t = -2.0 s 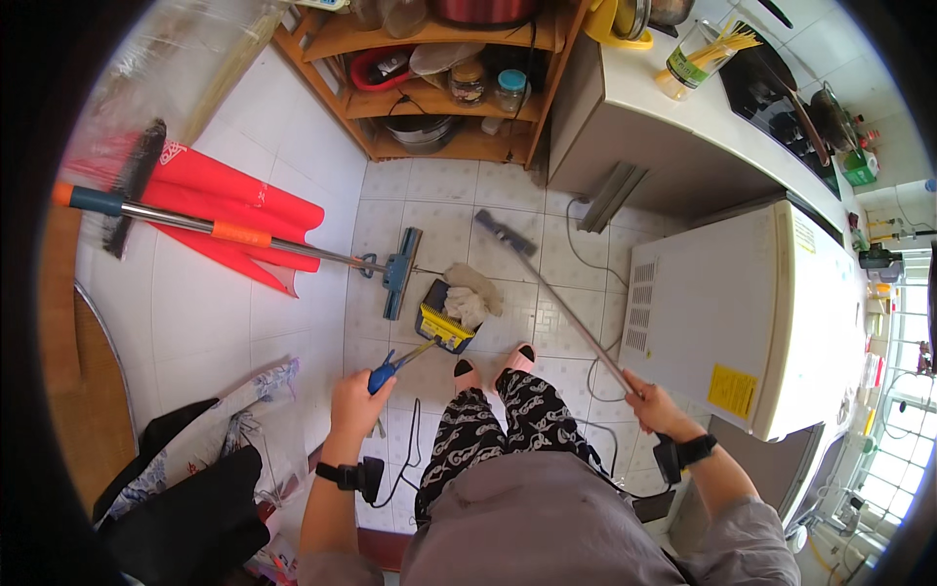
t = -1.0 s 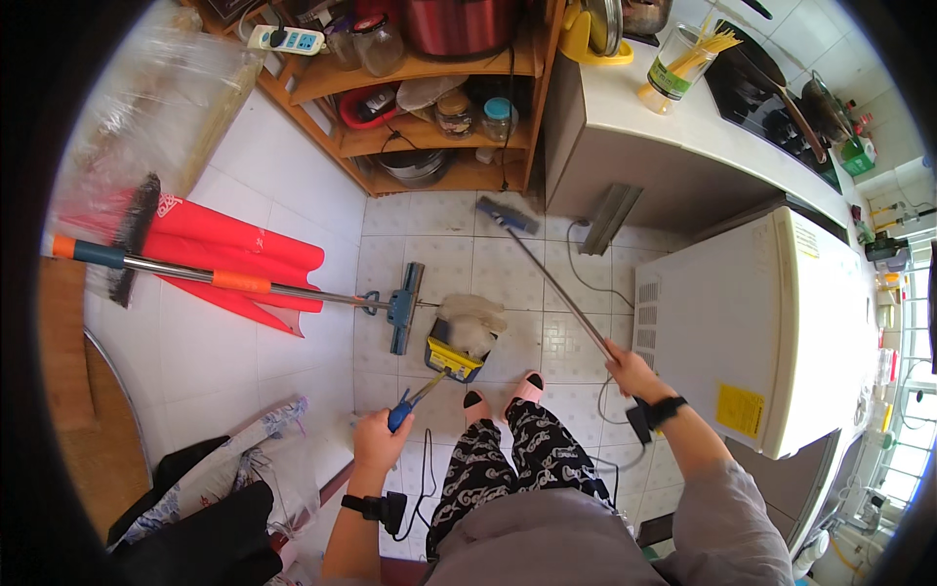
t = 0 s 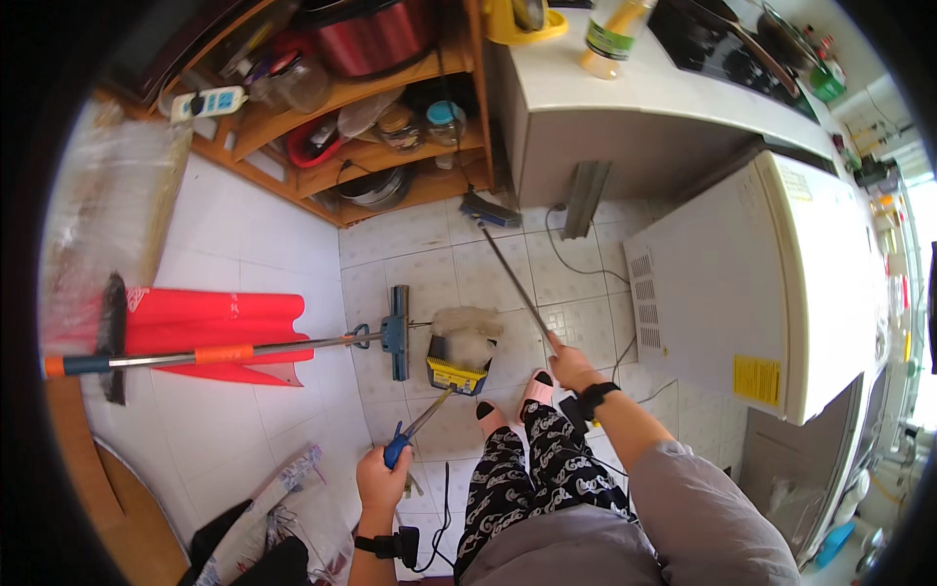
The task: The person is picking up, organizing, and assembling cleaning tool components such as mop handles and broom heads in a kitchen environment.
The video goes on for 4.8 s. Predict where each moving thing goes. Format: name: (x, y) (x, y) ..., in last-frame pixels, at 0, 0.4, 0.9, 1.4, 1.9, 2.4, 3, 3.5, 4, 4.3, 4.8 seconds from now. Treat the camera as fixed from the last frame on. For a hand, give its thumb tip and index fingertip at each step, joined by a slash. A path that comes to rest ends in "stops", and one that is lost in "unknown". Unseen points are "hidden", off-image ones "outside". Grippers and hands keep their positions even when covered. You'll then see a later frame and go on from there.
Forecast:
blue broom with steel handle: (523, 296) (559, 338) (567, 286) (551, 255) (518, 193) (540, 231) (564, 274) (535, 239) (537, 316) (512, 320) (496, 325)
blue and yellow long-handled dustpan: (455, 375) (482, 358) (491, 350) (478, 338) (467, 318) (461, 320) (471, 325) (463, 334) (450, 351) (452, 350) (442, 362)
left hand: (409, 448)/(395, 459) (411, 432)/(396, 447) (413, 428)/(399, 442) (410, 427)/(395, 443) (410, 424)/(396, 433) (403, 424)/(389, 437) (404, 420)/(390, 435) (402, 430)/(387, 442) (391, 448)/(377, 459) (369, 465)/(358, 470) (362, 483)/(354, 487)
right hand: (556, 357)/(554, 331) (606, 402)/(601, 379) (580, 355)/(583, 342) (565, 326)/(574, 305) (522, 226)/(530, 214) (556, 276)/(560, 261) (593, 340)/(597, 318) (551, 288)/(558, 270) (560, 386)/(565, 371) (520, 388)/(519, 381) (496, 384)/(495, 396)

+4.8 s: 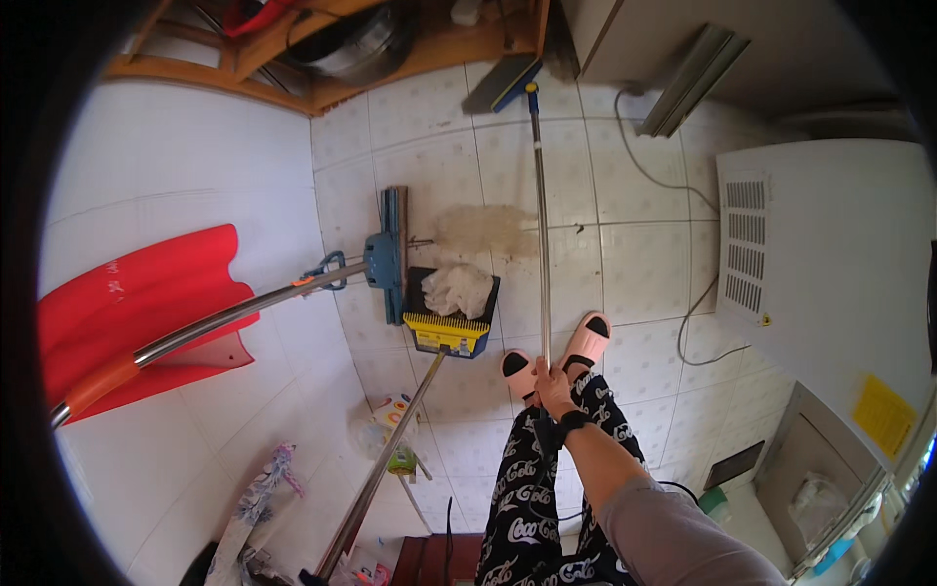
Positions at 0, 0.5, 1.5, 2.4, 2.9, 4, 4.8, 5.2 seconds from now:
blue broom with steel handle: (543, 249) (553, 232) (521, 168) (514, 163) (452, 170) (516, 238) (582, 207) (498, 159)
blue and yellow long-handled dustpan: (447, 333) (460, 318) (463, 313) (452, 323) stops
small slatted wooden rack: hidden hidden hidden hidden hidden (374, 205) (355, 238) (355, 238)
left hand: outside (281, 580)/(281, 585) (234, 534)/(257, 550) (220, 532)/(235, 540) (200, 548)/(223, 560) (213, 540)/(237, 552) (207, 546)/(222, 546) (204, 529)/(227, 544)
right hand: (540, 354)/(537, 370) (551, 319)/(556, 337) (540, 229)/(544, 246) (500, 205)/(502, 221) (455, 218)/(457, 238) (597, 291)/(607, 297) (587, 279)/(590, 294) (492, 194)/(494, 212)

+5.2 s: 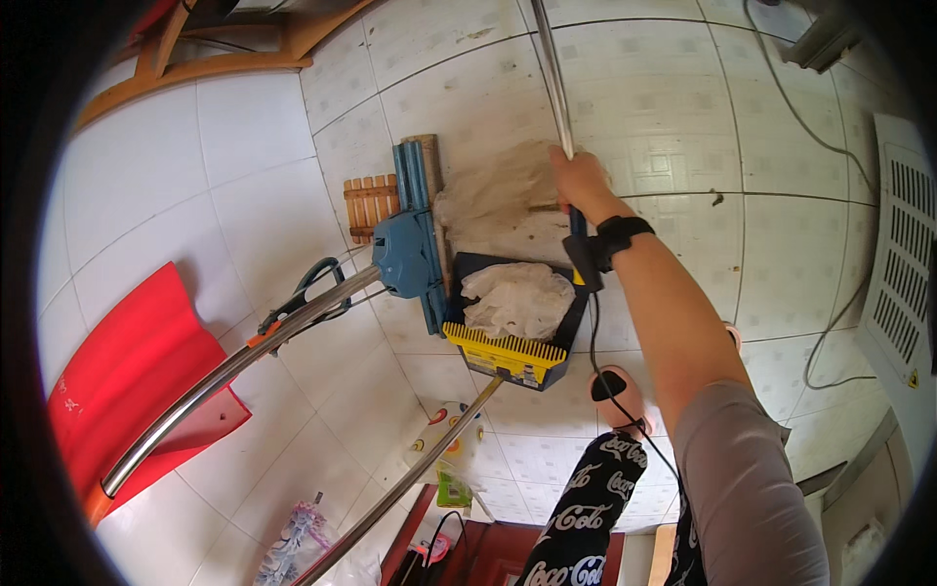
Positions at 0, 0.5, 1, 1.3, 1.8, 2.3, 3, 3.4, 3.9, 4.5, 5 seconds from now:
blue broom with steel handle: (553, 81) (468, 122) (534, 171) (594, 227) (680, 148) (502, 114) (548, 217) (700, 228) (477, 365) hidden outside
blue and yellow long-handled dustpan: (505, 352) (502, 354) (496, 358) (490, 373) (494, 370) (502, 354) (488, 369) (467, 407) outside outside outside
right hand: (552, 144)/(559, 175) (518, 219)/(534, 243) (647, 279)/(670, 291) (748, 377)/(754, 376) (710, 302)/(715, 326) (510, 193)/(518, 221) (683, 334)/(703, 339) (769, 458)/(774, 472) (631, 546)/(661, 527) unknown

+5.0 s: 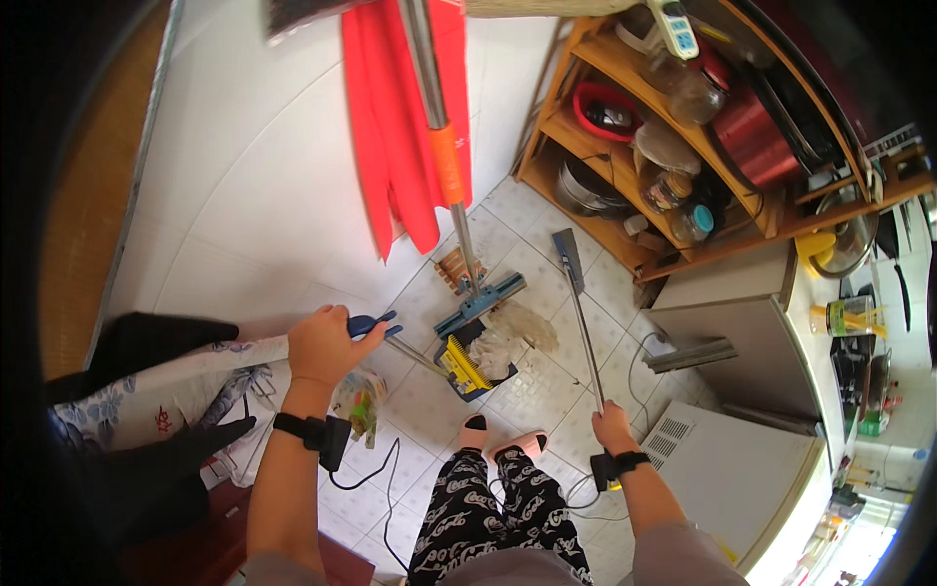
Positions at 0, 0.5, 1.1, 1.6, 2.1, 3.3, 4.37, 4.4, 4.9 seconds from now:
blue broom with steel handle: (586, 344) (542, 333) (634, 407) (686, 445) (597, 485) (573, 523) (583, 522) (588, 521) (675, 515)
blue and yellow long-handled dustpan: (463, 366) (455, 369) (475, 384) (468, 424) (448, 430) (427, 438) (439, 427) stops
crumpled translucent plastic bag: (524, 327) (524, 327) (524, 327) (524, 327) (524, 438) (462, 446) (502, 424) (507, 427) (489, 357)
left hand: (383, 319)/(348, 322) (369, 342)/(334, 344) (464, 448)/(416, 447) (455, 538)/(413, 546) (417, 550)/(387, 553) (381, 551)/(353, 552) (408, 535)/(379, 535) stops
right hand: (590, 404)/(597, 404) (575, 411)/(583, 407) (671, 496)/(674, 484) (692, 505)/(694, 503) (641, 526)/(645, 519) (624, 573)/(624, 566) (622, 583)/(622, 574) (624, 585)/(625, 576) (655, 565)/(653, 564)

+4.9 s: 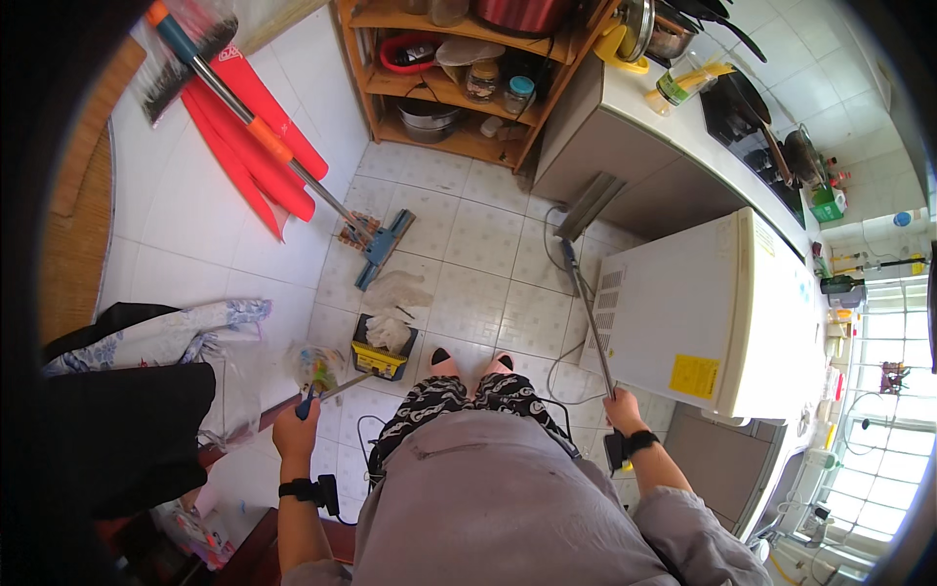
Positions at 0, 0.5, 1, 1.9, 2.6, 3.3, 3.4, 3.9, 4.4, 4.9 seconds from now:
blue broom with steel handle: (596, 337) (518, 319) (545, 242) (468, 137) (415, 138) (377, 111) (359, 104) (346, 202) (384, 255) (405, 277)
blue and yellow long-handled dustpan: (379, 357) (376, 362) (373, 357) (366, 341) stops
left hand: (316, 398)/(304, 411) (314, 402)/(302, 418) (312, 400)/(301, 417) (340, 375)/(308, 366) (353, 303)/(339, 300) (415, 93)/(381, 92) (413, 103)/(370, 101) (357, 235)/(351, 238) (398, 295)/(389, 304) (398, 332)/(389, 320)
right hand: (606, 397)/(607, 398) (563, 379)/(567, 381) (573, 301)/(578, 304) (509, 162)/(513, 164) (484, 139)/(486, 144) (384, 128)/(384, 132) (372, 136)/(373, 141) (386, 172)/(389, 184) (416, 148)/(419, 152) (408, 155)/(414, 156)

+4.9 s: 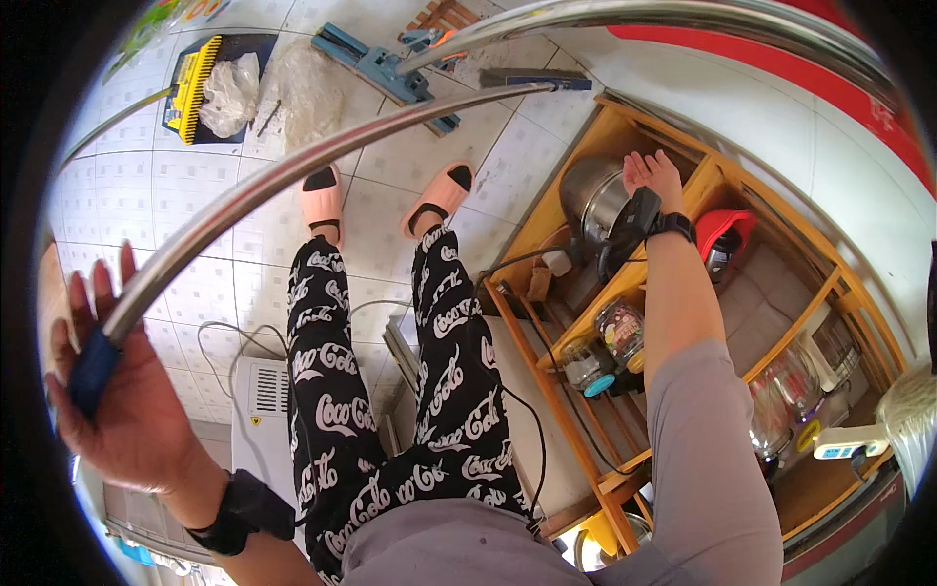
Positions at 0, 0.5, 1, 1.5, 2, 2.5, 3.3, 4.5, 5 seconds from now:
blue broom with steel handle: (286, 173) (430, 68) (509, 34) (484, 28) (472, 64) (450, 50) (520, 36) (924, 387) hidden
thin metal rod: hidden hidden hidden hidden (730, 143) (699, 113) (710, 64) (913, 176) (891, 345)
right hand: (657, 148)/(644, 149) (629, 129)/(619, 127) (670, 122)/(661, 114) (671, 85)/(667, 85) (695, 100)/(705, 99) (654, 70)/(667, 79) (710, 48)/(698, 42) unknown

